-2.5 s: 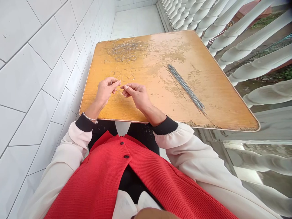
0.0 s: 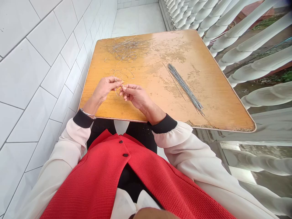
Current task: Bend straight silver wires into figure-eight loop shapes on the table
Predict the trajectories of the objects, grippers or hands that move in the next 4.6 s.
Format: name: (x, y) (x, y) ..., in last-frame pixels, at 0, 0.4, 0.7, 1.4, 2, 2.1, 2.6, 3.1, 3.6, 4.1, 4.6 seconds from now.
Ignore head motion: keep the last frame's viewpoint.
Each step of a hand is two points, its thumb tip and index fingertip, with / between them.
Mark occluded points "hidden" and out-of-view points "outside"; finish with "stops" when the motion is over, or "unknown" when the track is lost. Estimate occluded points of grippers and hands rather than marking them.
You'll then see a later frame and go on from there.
left hand: (126, 82)/(122, 84) (124, 82)/(121, 84) (121, 83)/(121, 85) (120, 82)/(119, 84) (117, 90)/(119, 89) (117, 90)/(119, 89) (116, 90)/(118, 89) (116, 90)/(117, 90) (116, 90)/(118, 90) (116, 91)/(122, 90) (118, 90)/(121, 89)

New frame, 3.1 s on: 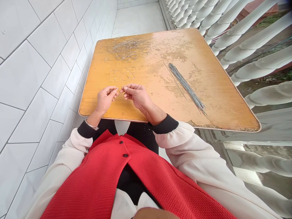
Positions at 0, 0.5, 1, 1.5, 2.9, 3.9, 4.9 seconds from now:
left hand: (117, 90)/(118, 91) (116, 91)/(119, 91) (117, 92)/(122, 90) (118, 91)/(121, 90) (117, 86)/(115, 75) (117, 88)/(115, 91) (120, 87)/(121, 81)
right hand: (119, 87)/(123, 90) (118, 89)/(123, 91) (116, 89)/(121, 93) (119, 89)/(122, 88) (118, 93)/(122, 96) (116, 93)/(119, 95) (118, 89)/(123, 88)

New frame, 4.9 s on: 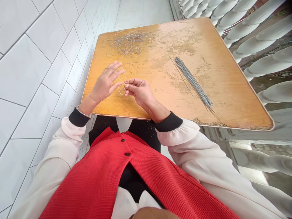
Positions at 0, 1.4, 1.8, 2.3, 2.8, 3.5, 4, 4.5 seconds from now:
thin silver wire: (123, 84) (124, 87) (126, 86) (127, 83) (127, 84) (126, 87) (123, 85) (117, 86)
left hand: (122, 84)/(123, 77) (119, 87)/(119, 91) (125, 96)/(125, 98) (126, 93)/(125, 97) (122, 90)/(124, 94) (128, 84)/(127, 83) (125, 78)/(123, 81) (120, 71)/(119, 76)
right hand: (120, 85)/(125, 85) (122, 81)/(127, 83) (122, 83)/(127, 85) (125, 81)/(129, 82) (123, 81)/(129, 83) (121, 87)/(126, 89) (119, 87)/(124, 88) (117, 96)/(117, 95)

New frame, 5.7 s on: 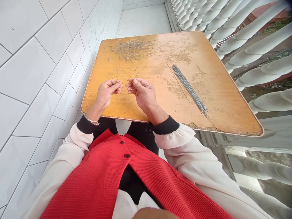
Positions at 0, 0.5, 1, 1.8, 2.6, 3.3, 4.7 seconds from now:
thin silver wire: (125, 83) (122, 83) (123, 86) (121, 89) (123, 87) (122, 91) (124, 94)
left hand: (122, 82)/(120, 84) (117, 81)/(116, 83) (121, 81)/(118, 84) (118, 83)/(118, 85) (116, 83)/(118, 86) (118, 86)/(119, 91) (124, 96)/(124, 95)
right hand: (131, 78)/(128, 83) (132, 82)/(129, 86) (127, 81)/(129, 89) (126, 82)/(128, 87) (129, 79)/(131, 89) (123, 90)/(125, 91) (122, 89)/(125, 95)

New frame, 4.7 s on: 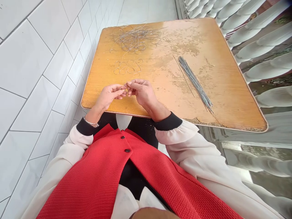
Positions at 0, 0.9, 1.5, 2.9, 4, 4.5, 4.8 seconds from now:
thin silver wire: (126, 88) (123, 86) (123, 87) (123, 88) (123, 86) (120, 86) (120, 85)
left hand: (125, 90)/(126, 89) (120, 86)/(120, 88) (122, 85)/(121, 90) (123, 86)/(121, 90) (122, 81)/(121, 83) (121, 78)/(118, 81) (120, 77)/(118, 81)
right hand: (124, 82)/(127, 89) (123, 81)/(124, 88) (122, 84)/(126, 88) (125, 88)/(121, 88) (123, 90)/(125, 93) (124, 82)/(122, 90) (118, 88)/(121, 93)

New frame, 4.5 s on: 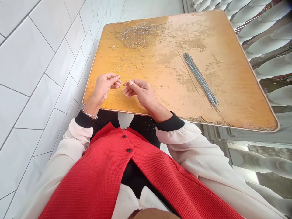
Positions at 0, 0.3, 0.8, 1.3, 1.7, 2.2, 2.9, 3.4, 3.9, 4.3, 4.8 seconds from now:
left hand: (123, 76)/(120, 79) (122, 75)/(120, 79) (123, 81)/(120, 80) (124, 85)/(122, 83) (122, 83)/(122, 83) (123, 84)/(123, 82) (123, 83)/(122, 85) (120, 82)/(120, 84) (122, 81)/(121, 84) (122, 82)/(122, 83) (120, 79)/(120, 81)
right hand: (126, 79)/(124, 88) (120, 86)/(123, 91) stops

